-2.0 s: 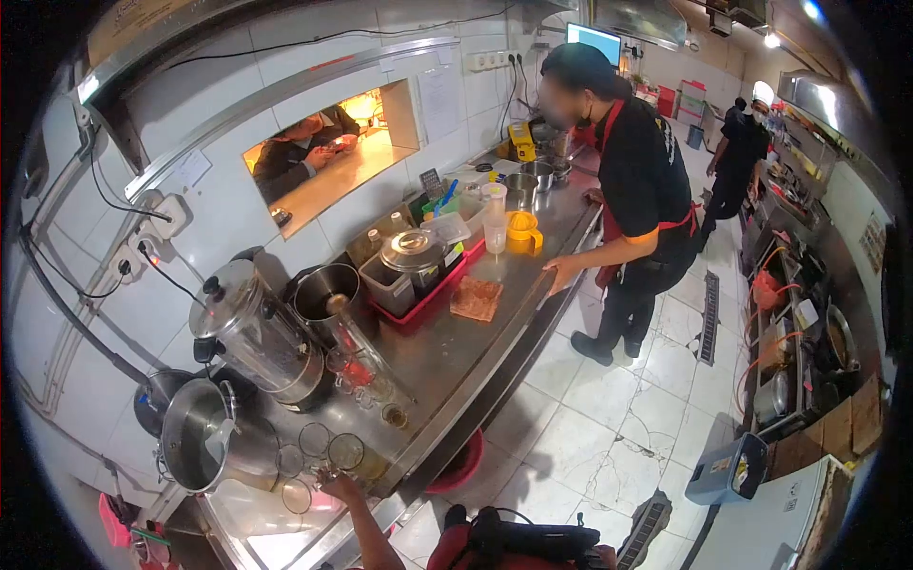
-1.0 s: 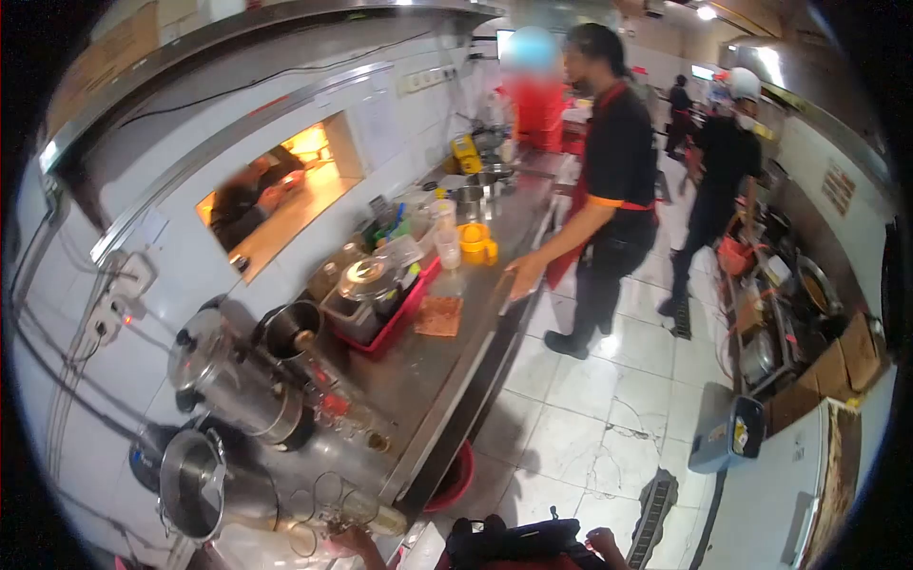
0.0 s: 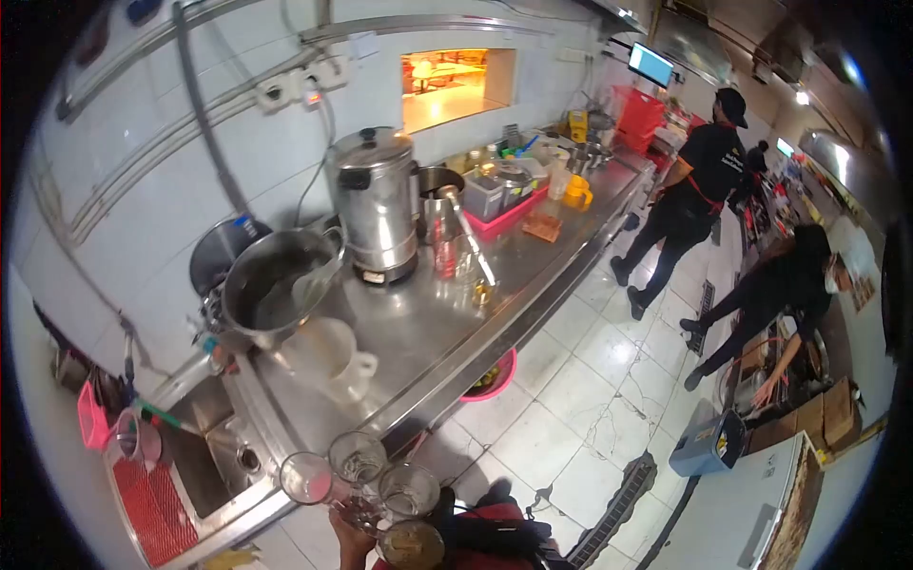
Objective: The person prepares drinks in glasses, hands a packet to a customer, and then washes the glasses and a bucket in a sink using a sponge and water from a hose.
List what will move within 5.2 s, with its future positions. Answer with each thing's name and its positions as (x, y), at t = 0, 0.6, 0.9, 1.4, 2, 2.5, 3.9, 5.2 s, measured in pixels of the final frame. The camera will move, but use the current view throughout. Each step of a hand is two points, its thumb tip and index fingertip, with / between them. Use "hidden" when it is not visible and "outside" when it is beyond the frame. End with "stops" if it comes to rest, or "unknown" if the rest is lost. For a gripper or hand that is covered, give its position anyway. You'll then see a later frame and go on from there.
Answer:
bunch of clear glass mugs: (368, 492) outside (236, 548) (211, 473) (216, 466) (207, 447) (212, 449) (202, 444)
left hand: (366, 504)/(362, 503) outside (234, 542)/(236, 543) (207, 458)/(207, 460) (221, 462)/(215, 464) (211, 447)/(211, 450) (213, 464)/(217, 460) (206, 448)/(203, 448)
right hand: (565, 520)/(564, 519) outside outside outside (115, 416)/(109, 398) (114, 389)/(114, 384) (191, 432)/(192, 427) (200, 436)/(198, 431)

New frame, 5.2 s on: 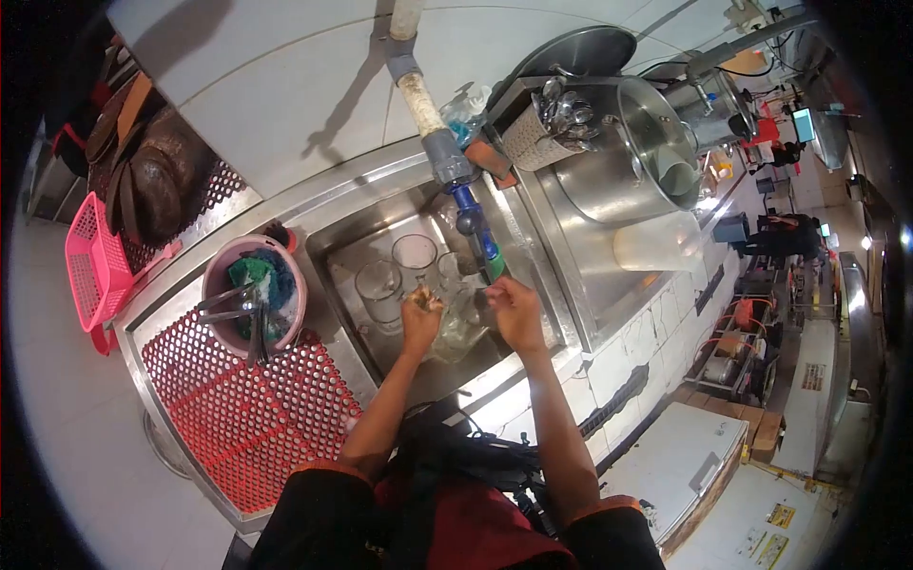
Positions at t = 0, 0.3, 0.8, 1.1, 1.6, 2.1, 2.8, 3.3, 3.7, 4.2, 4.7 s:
bunch of clear glass mugs: (425, 295) (426, 294) (442, 303) (445, 300) (437, 306) (415, 298) (443, 349) (334, 463) (250, 492) (238, 479) (231, 482)
black tap handle: (471, 232) (471, 232) (471, 232) (471, 232) (471, 232) (471, 232) (471, 232) (471, 232) (470, 240) (483, 178) (471, 197)
left hand: (435, 302)/(432, 303) (437, 297)/(429, 301) (451, 328)/(454, 320) (447, 327)/(456, 320) (444, 315)/(441, 311) (417, 288)/(417, 291) (434, 348)/(426, 353) (327, 468)/(321, 456) (257, 491)/(253, 495) (246, 479)/(242, 478) (241, 489)/(235, 486)
right hand: (497, 296)/(489, 286) (534, 377)/(533, 355) (557, 458)/(566, 441) (540, 463)/(551, 450) (536, 471)/(541, 461) (536, 476)/(537, 472) (534, 470)/(533, 465) (574, 388)/(571, 384) (474, 292)/(478, 237) (509, 189)/(459, 176) (285, 300)/(284, 288)

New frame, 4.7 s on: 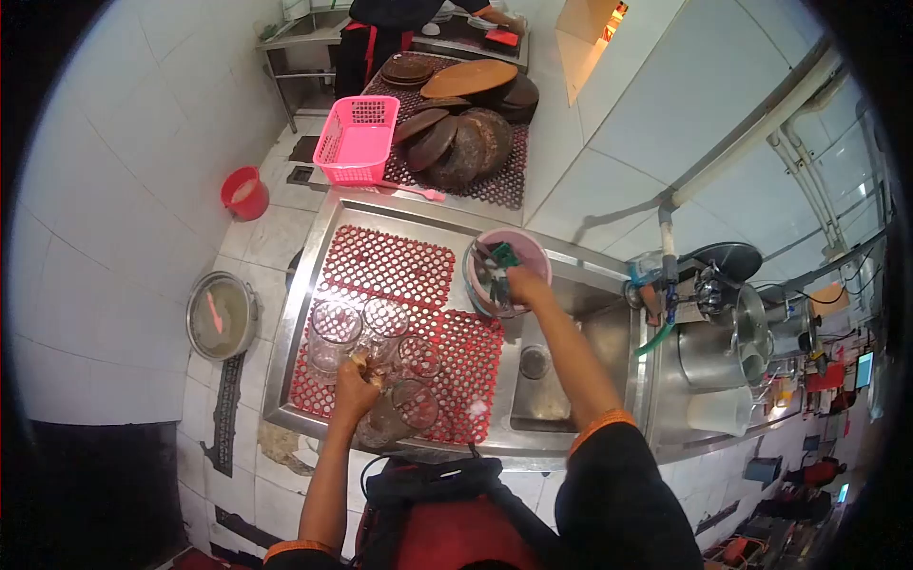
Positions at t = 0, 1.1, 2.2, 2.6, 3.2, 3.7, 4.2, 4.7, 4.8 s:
bunch of clear glass mugs: (375, 359) (378, 365) (442, 372) (459, 382) (438, 373) (465, 393) (484, 397) (537, 388) (560, 400)
blue scouring sponge: (504, 265) (528, 286) (465, 334) (491, 355) (496, 359) (513, 377) (531, 396) (574, 416) (582, 419)
left hand: (379, 371)/(373, 365) (385, 371)/(374, 370) (439, 384)/(442, 382) (459, 395)/(461, 390) (436, 385)/(437, 381) (461, 402)/(459, 397) (476, 406)/(480, 404) (532, 404)/(533, 403) (552, 415)/(553, 413)
right hand: (511, 291)/(511, 284) (515, 272)/(519, 273) (480, 355)/(466, 343) (504, 366)/(497, 339) (498, 348)/(490, 343) (449, 376)/(436, 366) (530, 390)/(523, 373) (550, 433)/(546, 424) (522, 430)/(518, 422)

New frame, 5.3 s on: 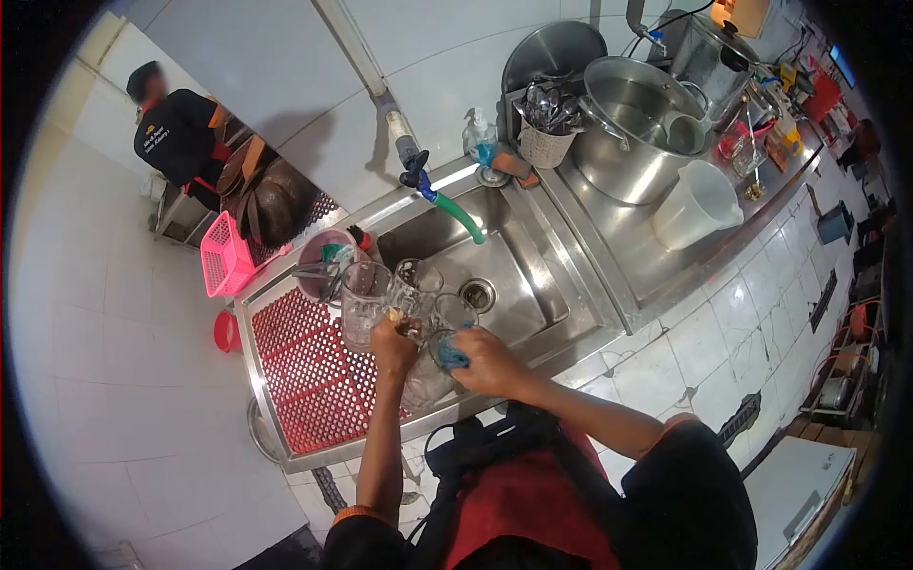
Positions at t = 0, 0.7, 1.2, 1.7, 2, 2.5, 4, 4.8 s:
bunch of clear glass mugs: (407, 322) (420, 314) (414, 310) (420, 323) (418, 321) (417, 325) (431, 355) (433, 353)
blue scouring sponge: (449, 353) (453, 366) (445, 333) (472, 310) (490, 318) (455, 312) (445, 311) (394, 307)
left hand: (412, 327)/(407, 322) (430, 322)/(428, 319) (437, 316)/(434, 312) (431, 314)/(424, 313) (420, 312)/(415, 311) (434, 328)/(425, 321) (451, 353)/(440, 341) (447, 339)/(447, 324)
right hand: (453, 360)/(453, 346) (449, 358)/(443, 359) (447, 345)/(446, 319) (471, 307)/(482, 309) (489, 325)/(505, 318) (469, 320)/(460, 305) (437, 286)/(438, 273) (410, 314)/(400, 292)

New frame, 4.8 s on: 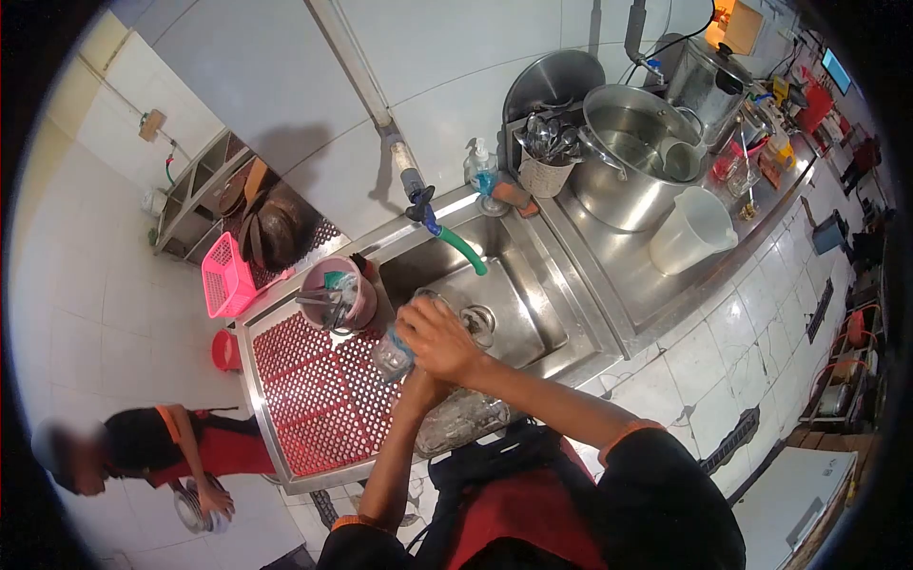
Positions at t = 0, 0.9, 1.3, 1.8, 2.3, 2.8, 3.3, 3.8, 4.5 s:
bunch of clear glass mugs: (437, 382) (409, 395) (366, 416) (322, 420) (314, 397) (316, 385) (330, 394) stops
blue scouring sponge: (401, 339) (365, 371) (353, 382) (318, 345) (333, 290) stops
bunch of metal spoons: (324, 301) (324, 301) (324, 301) (324, 301) (337, 314) (340, 300) (324, 312) (344, 313) (316, 298)
left hand: (450, 368)/(450, 354) (422, 388)/(421, 381) (380, 415)/(372, 409) (337, 431)/(330, 428) (328, 408)/(321, 409) (327, 389)/(320, 393) (340, 401)/(328, 395) (339, 405)/(323, 394) (317, 432)/(306, 422)
right hand: (415, 345)/(406, 324) (396, 338)/(401, 338) (334, 369)/(335, 369) (297, 334)/(303, 334) (329, 307)/(341, 298) (344, 297)/(349, 297) (323, 312)/(328, 317) (333, 312)/(344, 311) (343, 306)/(349, 300)

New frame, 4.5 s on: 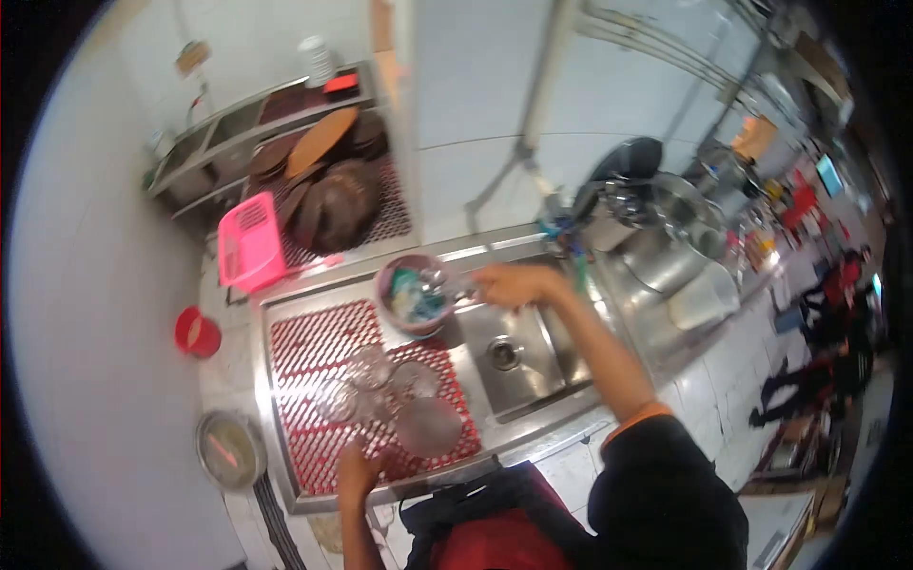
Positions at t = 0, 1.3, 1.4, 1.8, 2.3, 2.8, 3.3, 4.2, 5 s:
bunch of metal spoons: (451, 285) (520, 304) (541, 306) (552, 307) (539, 327) (543, 325) (551, 322) (566, 316) (633, 195)
left hand: (384, 442)/(366, 429) (592, 225)/(594, 232) (557, 224)/(568, 227) (559, 311)/(567, 318) (554, 335)/(552, 335) (551, 332)/(545, 330) (538, 329)/(534, 328) (573, 316)/(566, 314) (578, 309)/(569, 304)
right hand: (483, 300)/(478, 297) (511, 316)/(513, 315) (531, 302)/(531, 310) (551, 323)/(549, 323) (551, 312)/(551, 296) (566, 310)/(563, 307) (565, 310)/(566, 311) (584, 303)/(581, 300) (653, 181)/(653, 177)

